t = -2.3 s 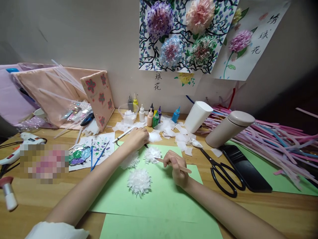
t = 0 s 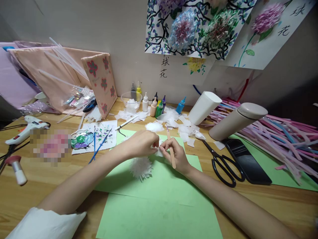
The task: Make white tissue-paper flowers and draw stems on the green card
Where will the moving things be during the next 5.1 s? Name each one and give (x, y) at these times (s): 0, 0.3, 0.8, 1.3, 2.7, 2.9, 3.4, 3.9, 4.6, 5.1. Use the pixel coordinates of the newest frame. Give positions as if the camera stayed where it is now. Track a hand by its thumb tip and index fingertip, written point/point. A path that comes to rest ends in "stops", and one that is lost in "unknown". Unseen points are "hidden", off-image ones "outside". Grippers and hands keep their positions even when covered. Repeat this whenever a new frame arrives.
wooden craft stick: (171, 151) (171, 151) (182, 162) (175, 160) (173, 161) (173, 159) (173, 160) (169, 156) (172, 161) (170, 157)
small white tissue square: (158, 149) (156, 149) (149, 153) (152, 152) (154, 149) (155, 149) (158, 150) (159, 150) (159, 150) (159, 147)
left hand: (156, 148)/(156, 149) (154, 146)/(154, 148) (144, 147)/(145, 151) (146, 150)/(147, 154) (150, 145)/(150, 147) (151, 143)/(150, 146) (143, 134)/(142, 136) (142, 136)/(141, 138) stops
right hand: (161, 149)/(167, 150) (162, 148)/(167, 149) (173, 154)/(167, 157) (169, 158)/(171, 163) (168, 156)/(169, 162) (167, 156)/(169, 161) (168, 156)/(170, 162) (165, 151)/(166, 157) (167, 156)/(168, 162) (166, 151)/(167, 157)

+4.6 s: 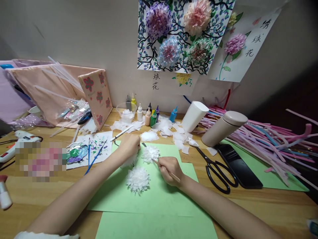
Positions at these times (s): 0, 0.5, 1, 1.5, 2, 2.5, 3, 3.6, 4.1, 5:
wooden craft stick: (167, 171) (165, 166) (168, 169) (166, 164) (168, 162) (171, 168) (167, 168) (167, 164) (170, 165) (167, 165)
left hand: (136, 146)/(135, 149) (136, 146)/(136, 149) (137, 146)/(136, 149) (137, 146)/(136, 149) (151, 154)/(151, 154) (149, 153)/(150, 154) (149, 154)/(150, 154) (143, 137)/(141, 140) (142, 145)/(140, 142) (142, 145)/(140, 142)
right hand: (162, 166)/(163, 173) (161, 160)/(162, 167) (163, 164)/(165, 171) (161, 158)/(163, 166) (161, 157)/(163, 165) (165, 163)/(167, 170) (162, 163)/(164, 170) (161, 159)/(163, 166) (165, 159)/(166, 167) (161, 160)/(164, 167)

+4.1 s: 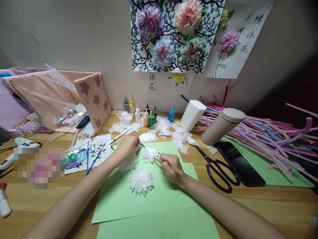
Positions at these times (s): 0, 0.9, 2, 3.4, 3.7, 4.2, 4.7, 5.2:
wooden craft stick: (169, 166) (165, 166) (172, 167) (173, 164) (174, 164) (170, 154) (174, 161) (166, 165)
small white tissue square: hidden hidden hidden (146, 138) (144, 135) (146, 140) (146, 165) (147, 165)
left hand: (140, 147)/(139, 144) (140, 147)/(139, 144) (140, 148)/(139, 144) (142, 140)/(144, 142) (142, 134)/(145, 134) (145, 137)/(145, 138) (146, 161)/(146, 161) (146, 162)/(147, 164)
right hand: (163, 160)/(165, 168) (160, 161)/(163, 168) (165, 162)/(169, 169) (167, 159)/(169, 166) (167, 159)/(169, 167) (166, 150)/(166, 156) (171, 151)/(165, 161) (160, 159)/(158, 167)

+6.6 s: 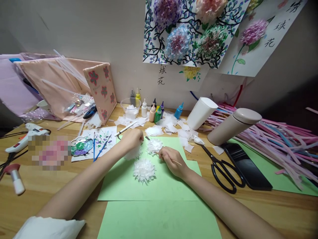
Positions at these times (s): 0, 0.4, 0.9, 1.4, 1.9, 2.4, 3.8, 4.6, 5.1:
wooden craft stick: (169, 159) (170, 154) (172, 158) (171, 156) (177, 148) (177, 148) (175, 150) stops
small white tissue square: hidden hidden hidden hidden (153, 131) (153, 131) (163, 139) stops
left hand: (140, 141)/(142, 141) (141, 140)/(143, 141) (140, 140)/(143, 141) (143, 137)/(145, 138) (142, 137)/(152, 136) (144, 137)/(153, 133) (163, 138)/(158, 133) (162, 140)/(163, 138) (163, 144)/(161, 145)
right hand: (163, 151)/(161, 160) (164, 146)/(161, 157) (165, 149)/(162, 159) (171, 144)/(170, 157) (176, 137)/(176, 149) (175, 137)/(176, 150) (165, 145)/(161, 148) (164, 144)/(163, 149) (166, 145)/(161, 149)

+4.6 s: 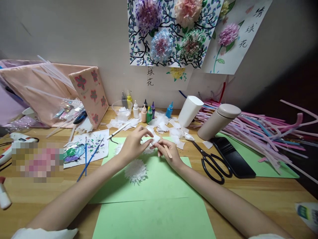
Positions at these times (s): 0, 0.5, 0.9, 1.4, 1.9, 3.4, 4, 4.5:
small white tissue square: (155, 140) (154, 141) (154, 143) (155, 142) (154, 141) (156, 144) (157, 144) (145, 130)
left hand: (152, 140)/(153, 138) (153, 144)/(152, 144) (153, 143)/(152, 146) (155, 144)/(153, 144) (152, 139)/(150, 141) (155, 145)/(156, 146) (155, 148)/(158, 146) (146, 129)/(145, 131)
right hand: (155, 144)/(155, 149) (157, 144)/(152, 149) (156, 146)/(152, 149) (158, 145)/(152, 149) (157, 143)/(154, 146) (157, 148)/(156, 159) (158, 146)/(157, 157) (164, 140)/(161, 147)

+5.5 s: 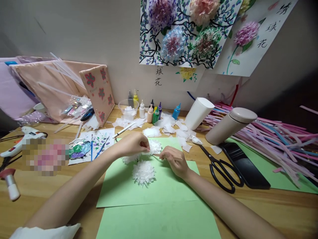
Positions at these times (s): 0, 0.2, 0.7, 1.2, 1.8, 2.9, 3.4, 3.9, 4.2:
wooden craft stick: (169, 157) (169, 153) (169, 161) (166, 160) (165, 158) (168, 159) (185, 142) (179, 144) (180, 144)
small white tissue square: (148, 155) (153, 156) (151, 157) (153, 154) (153, 154) (156, 153) hidden hidden hidden
left hand: (149, 150)/(149, 152) (152, 156)/(154, 157) (151, 151)/(154, 153) (145, 142)/(146, 143) (138, 144)/(140, 145) (138, 143)/(140, 145) (139, 144)/(140, 145) (137, 143)/(139, 146) (141, 142)/(143, 144)
right hand: (167, 152)/(161, 161) (168, 147)/(162, 156) (169, 155)/(164, 164) (165, 155)/(161, 163) (164, 154)/(161, 162) (162, 154)/(159, 162) (177, 137)/(173, 137) (177, 143)/(174, 143) (173, 145)/(175, 144)

